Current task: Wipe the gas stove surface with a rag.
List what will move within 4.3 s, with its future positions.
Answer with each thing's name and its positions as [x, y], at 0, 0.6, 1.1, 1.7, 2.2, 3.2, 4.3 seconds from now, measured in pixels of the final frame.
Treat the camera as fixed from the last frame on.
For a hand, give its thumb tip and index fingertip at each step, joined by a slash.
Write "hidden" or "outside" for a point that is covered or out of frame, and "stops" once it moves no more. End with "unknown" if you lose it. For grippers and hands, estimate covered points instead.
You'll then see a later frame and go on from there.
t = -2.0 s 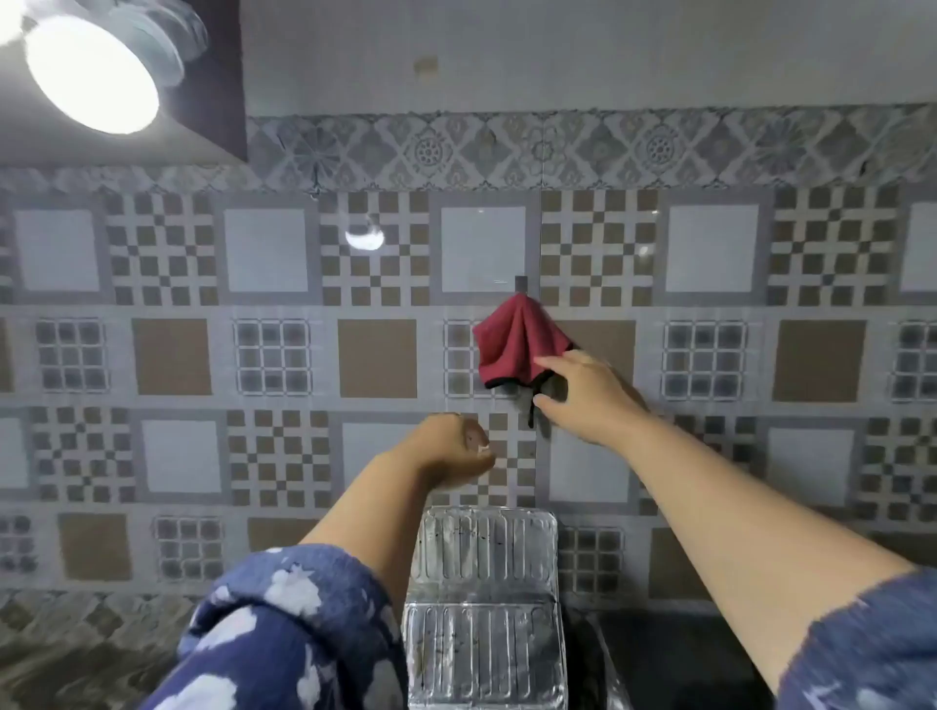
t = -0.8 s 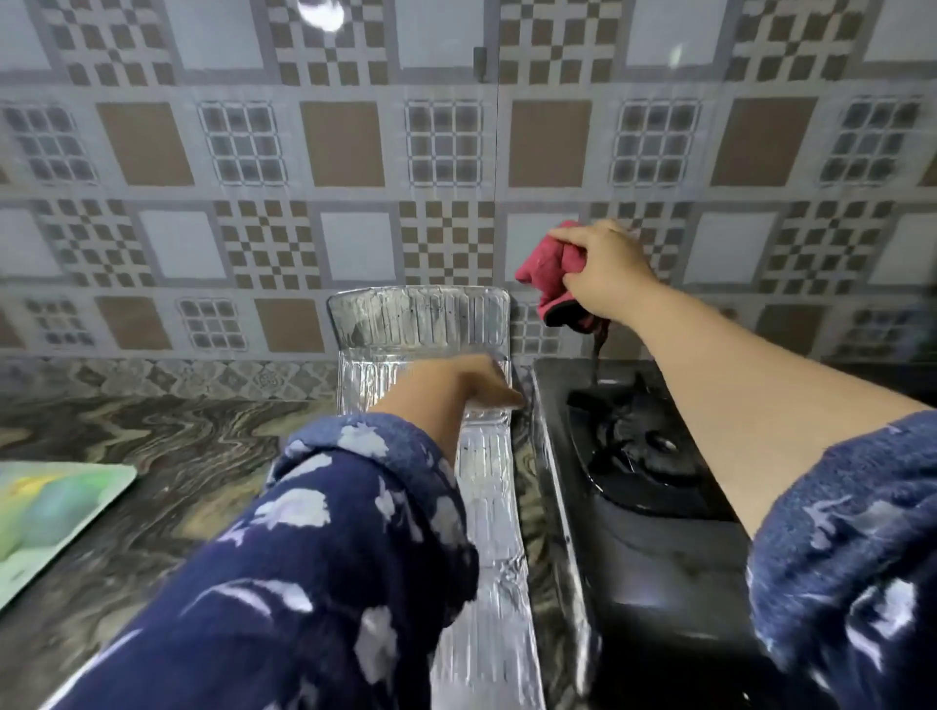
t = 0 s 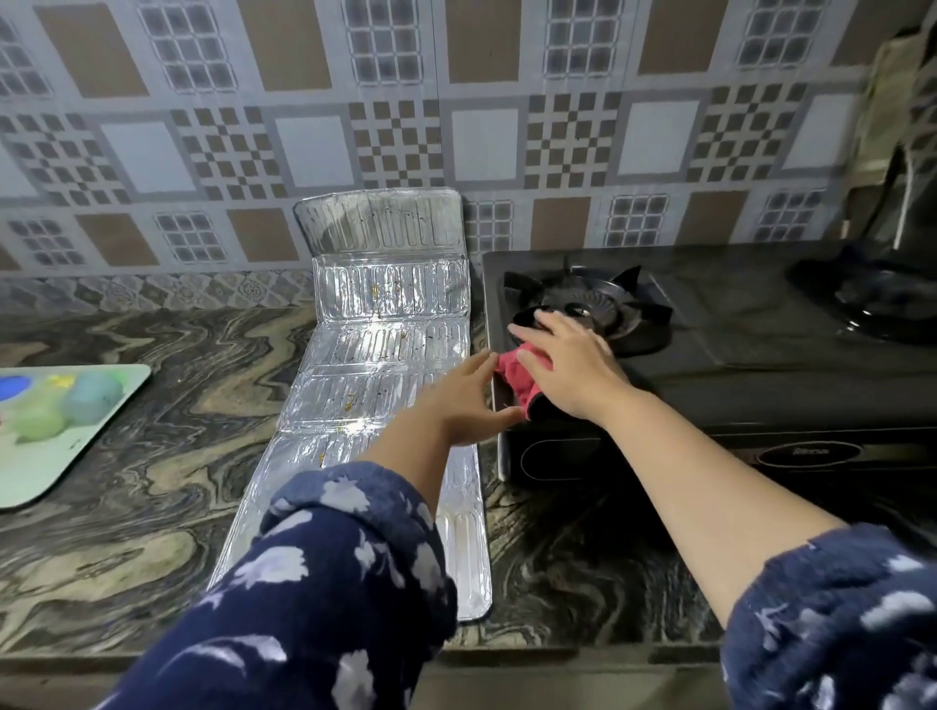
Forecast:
red rag with black trim: [524, 375] [550, 375] [574, 379] [684, 369] [814, 367] outside [777, 350]
left hand: [527, 410]/[497, 345] [527, 415]/[502, 340] [548, 405]/[516, 349] [655, 406]/[623, 356] [767, 395]/[733, 345] outside/[917, 351] [718, 336]/[725, 315]
right hand: [519, 347]/[510, 322] [520, 383]/[517, 355] [556, 378]/[545, 355] [660, 370]/[647, 346] [791, 367]/[771, 341] outside [742, 351]/[731, 329]

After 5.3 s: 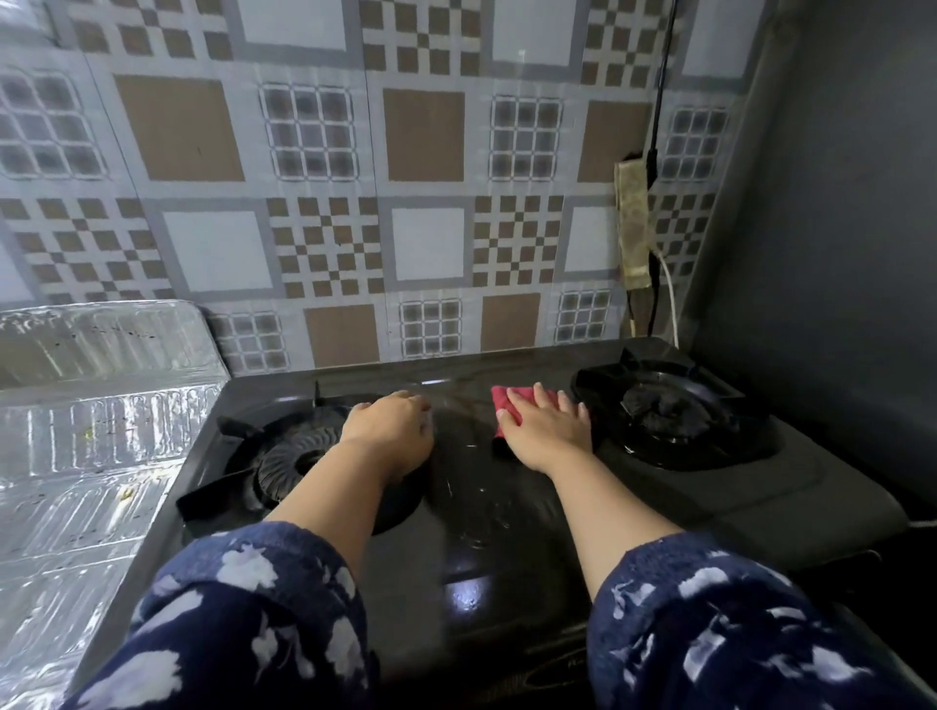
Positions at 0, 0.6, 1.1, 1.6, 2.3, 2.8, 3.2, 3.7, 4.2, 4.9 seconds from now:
red rag with black trim: [527, 411] [471, 371] [462, 358] [502, 363] [561, 352] [573, 348] [591, 344] [640, 340] [675, 305] [468, 419]
left hand: [428, 416]/[430, 398] [442, 402]/[442, 388] [464, 406]/[445, 400] [510, 385]/[488, 368] [547, 401]/[499, 362] [574, 389]/[554, 346] [571, 397]/[553, 355] [570, 398]/[553, 358] [570, 399]/[549, 359] [425, 436]/[420, 427]
right hand: [502, 408]/[510, 386] [456, 373]/[451, 359] [440, 361]/[434, 347] [503, 379]/[486, 349] [559, 362]/[546, 335] [572, 355]/[560, 333] [586, 349]/[578, 334] [630, 346]/[632, 331] [675, 309]/[667, 299] [466, 424]/[466, 402]

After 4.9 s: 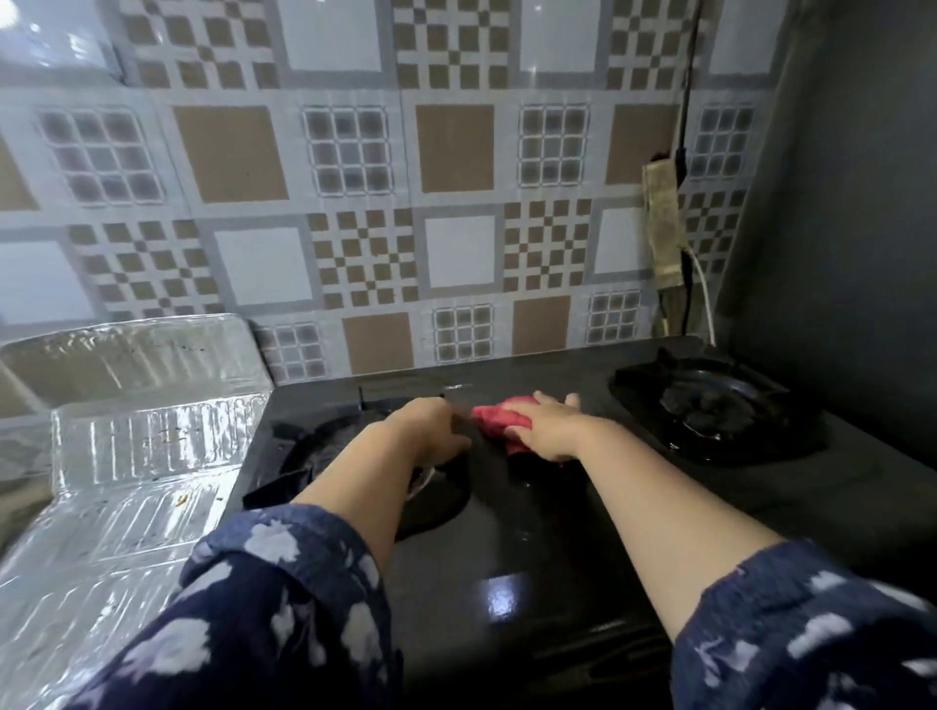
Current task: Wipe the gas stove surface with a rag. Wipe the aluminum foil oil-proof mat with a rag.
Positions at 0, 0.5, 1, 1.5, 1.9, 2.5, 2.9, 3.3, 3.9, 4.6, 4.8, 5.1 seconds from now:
red rag with black trim: [508, 420] [490, 419] [441, 377] [409, 379] [341, 389] [328, 377] [314, 349] [134, 456] outside outside outside outside
left hand: [468, 436]/[462, 428] [404, 434]/[386, 395] [400, 419]/[387, 391] [346, 406]/[340, 382] [321, 412]/[309, 398] [321, 411]/[294, 396] [287, 421]/[269, 404] [101, 563]/[103, 519] outside outside outside outside
right hand: [507, 425]/[505, 403] [469, 427]/[460, 409] [429, 391]/[411, 379] [403, 390]/[389, 366] [340, 406]/[317, 380] [314, 375]/[321, 387] [293, 347]/[305, 345] [93, 462]/[134, 446] outside outside outside outside

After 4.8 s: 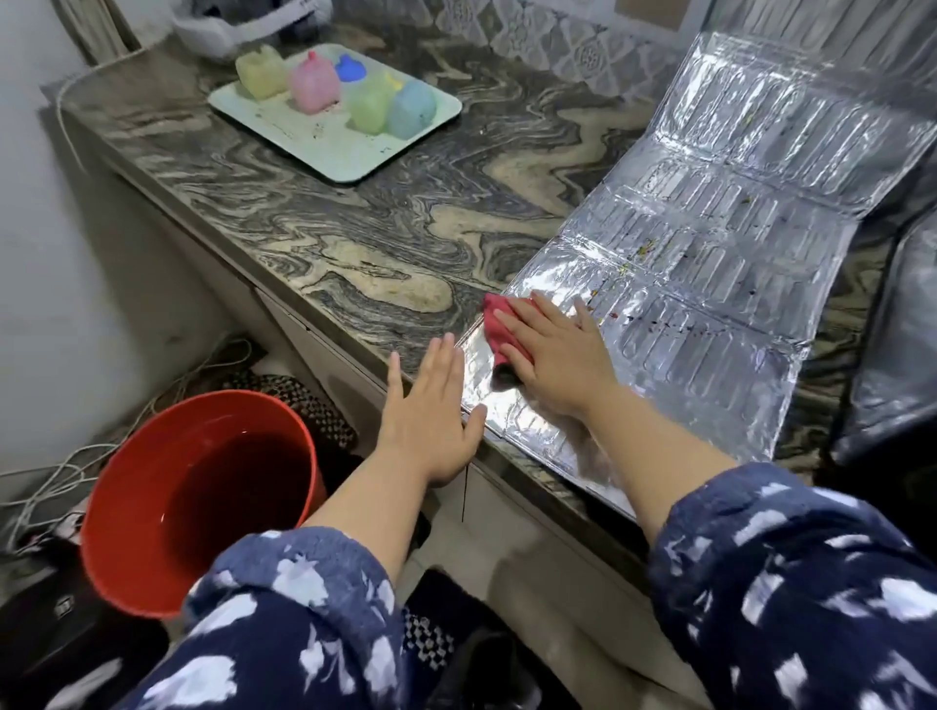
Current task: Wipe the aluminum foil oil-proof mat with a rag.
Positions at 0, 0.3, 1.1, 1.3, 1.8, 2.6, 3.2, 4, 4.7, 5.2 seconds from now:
red rag with black trim: [507, 331] [569, 293] [642, 384] [700, 362] [633, 431] [605, 286] [604, 283] [562, 311] [650, 279] [690, 297]
aluminum foil oil-proof mat: [713, 242] [713, 242] [713, 242] [713, 242] [713, 242] [713, 242] [713, 242] [713, 242] [691, 257] [694, 256]
left hand: [480, 398]/[457, 340] [482, 399]/[457, 339] [537, 357]/[517, 305] [538, 358]/[518, 306] [537, 357]/[519, 305] [542, 355]/[521, 301] [559, 288]/[560, 249] [534, 320]/[536, 278] [546, 331]/[536, 285] [593, 292]/[592, 246]
right hand: [506, 342]/[498, 308] [571, 296]/[564, 270] [634, 403]/[629, 356] [687, 368]/[695, 336] [603, 452]/[593, 397] [580, 291]/[581, 257] [581, 283]/[581, 251] [542, 311]/[545, 280] [625, 275]/[641, 253] [665, 281]/[686, 255]

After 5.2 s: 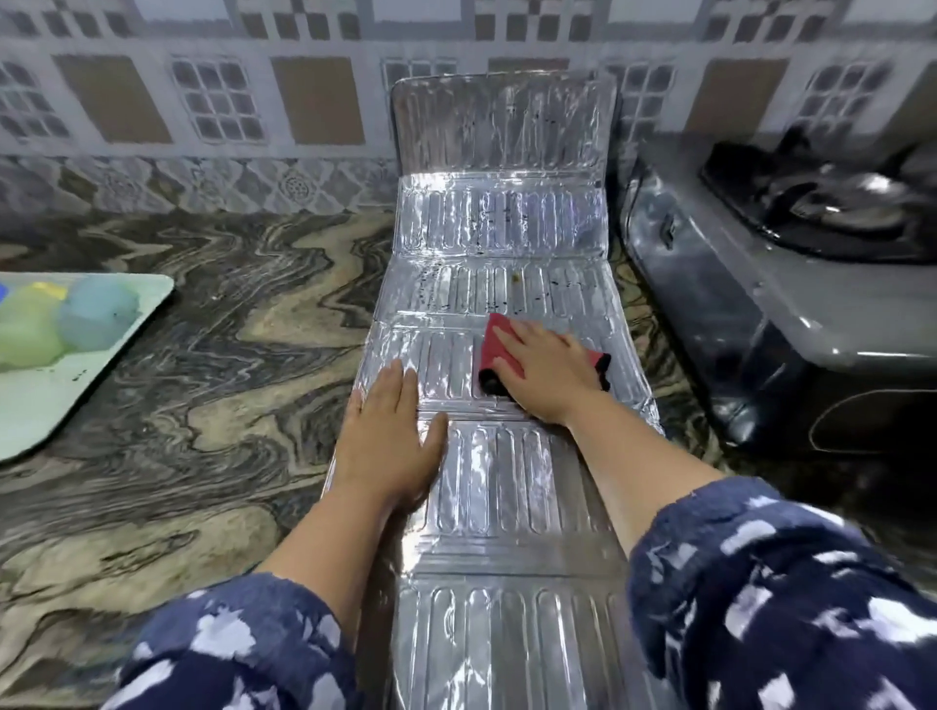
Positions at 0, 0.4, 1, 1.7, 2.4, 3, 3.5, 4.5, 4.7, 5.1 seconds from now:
red rag with black trim: [524, 359] [584, 395] [582, 487] [591, 539] [585, 566] [548, 472] [542, 346] [423, 377] [424, 347] [383, 383]
aluminum foil oil-proof mat: [501, 319] [499, 324] [495, 364] [510, 422] [496, 481] [492, 430] [502, 412] stops
left hand: [439, 408]/[407, 361] [439, 414]/[409, 365] [426, 468]/[391, 408] [433, 574]/[382, 482] [426, 631]/[373, 519] [450, 493]/[399, 430] [452, 494]/[401, 425] [403, 448]/[338, 401] stops
right hand: [496, 358]/[496, 323] [549, 396]/[546, 359] [541, 505]/[520, 448] [544, 559]/[515, 496] [530, 582]/[515, 510] [518, 496]/[499, 428] [519, 346]/[519, 315] [383, 386]/[361, 348] [388, 334]/[378, 305] [340, 383]/[325, 342]

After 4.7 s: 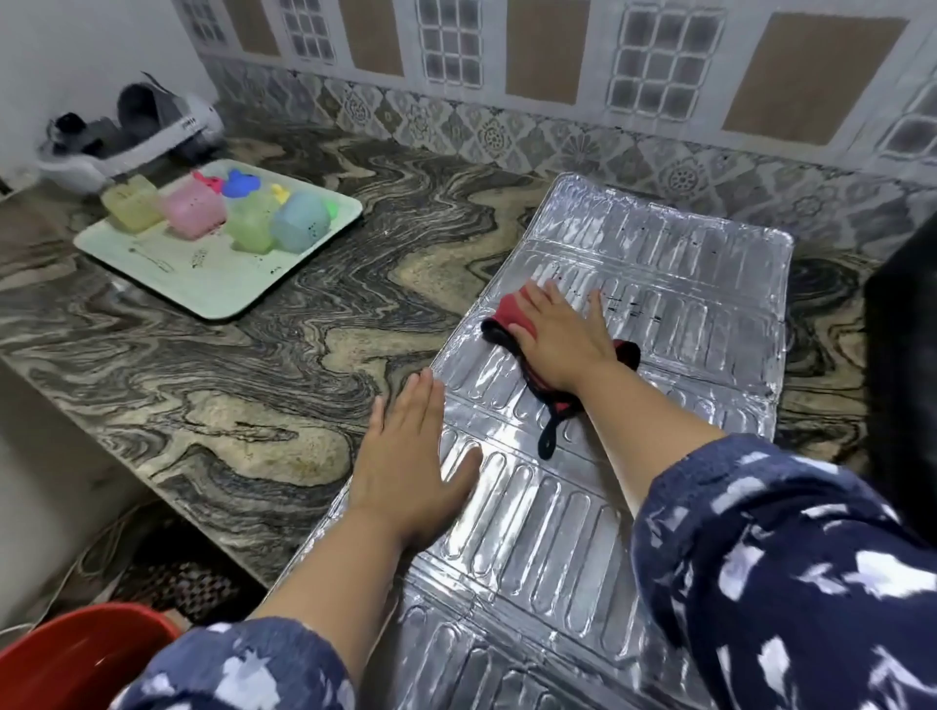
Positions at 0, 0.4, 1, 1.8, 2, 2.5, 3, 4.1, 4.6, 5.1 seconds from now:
red rag with black trim: [545, 345] [489, 368] [575, 400] [584, 474] [581, 457] [603, 359] [665, 416] [663, 307] [602, 315] [668, 378]
aluminum foil oil-proof mat: [578, 447] [578, 447] [578, 447] [602, 575] [552, 576] stops
left hand: [475, 443]/[437, 369] [475, 444]/[436, 370] [477, 464]/[437, 385] [506, 403]/[505, 351] [506, 399]/[506, 345] [533, 403]/[506, 340] [501, 427]/[478, 359] [556, 368]/[530, 307] [548, 363]/[527, 306] [549, 355]/[523, 302]
right hand: [512, 321]/[516, 286] [447, 355]/[452, 308] [538, 373]/[548, 331] [534, 474]/[523, 401] [545, 440]/[528, 378] [574, 325]/[584, 285] [636, 379]/[663, 335] [625, 282]/[651, 254] [565, 300]/[554, 276] [661, 368]/[669, 327]

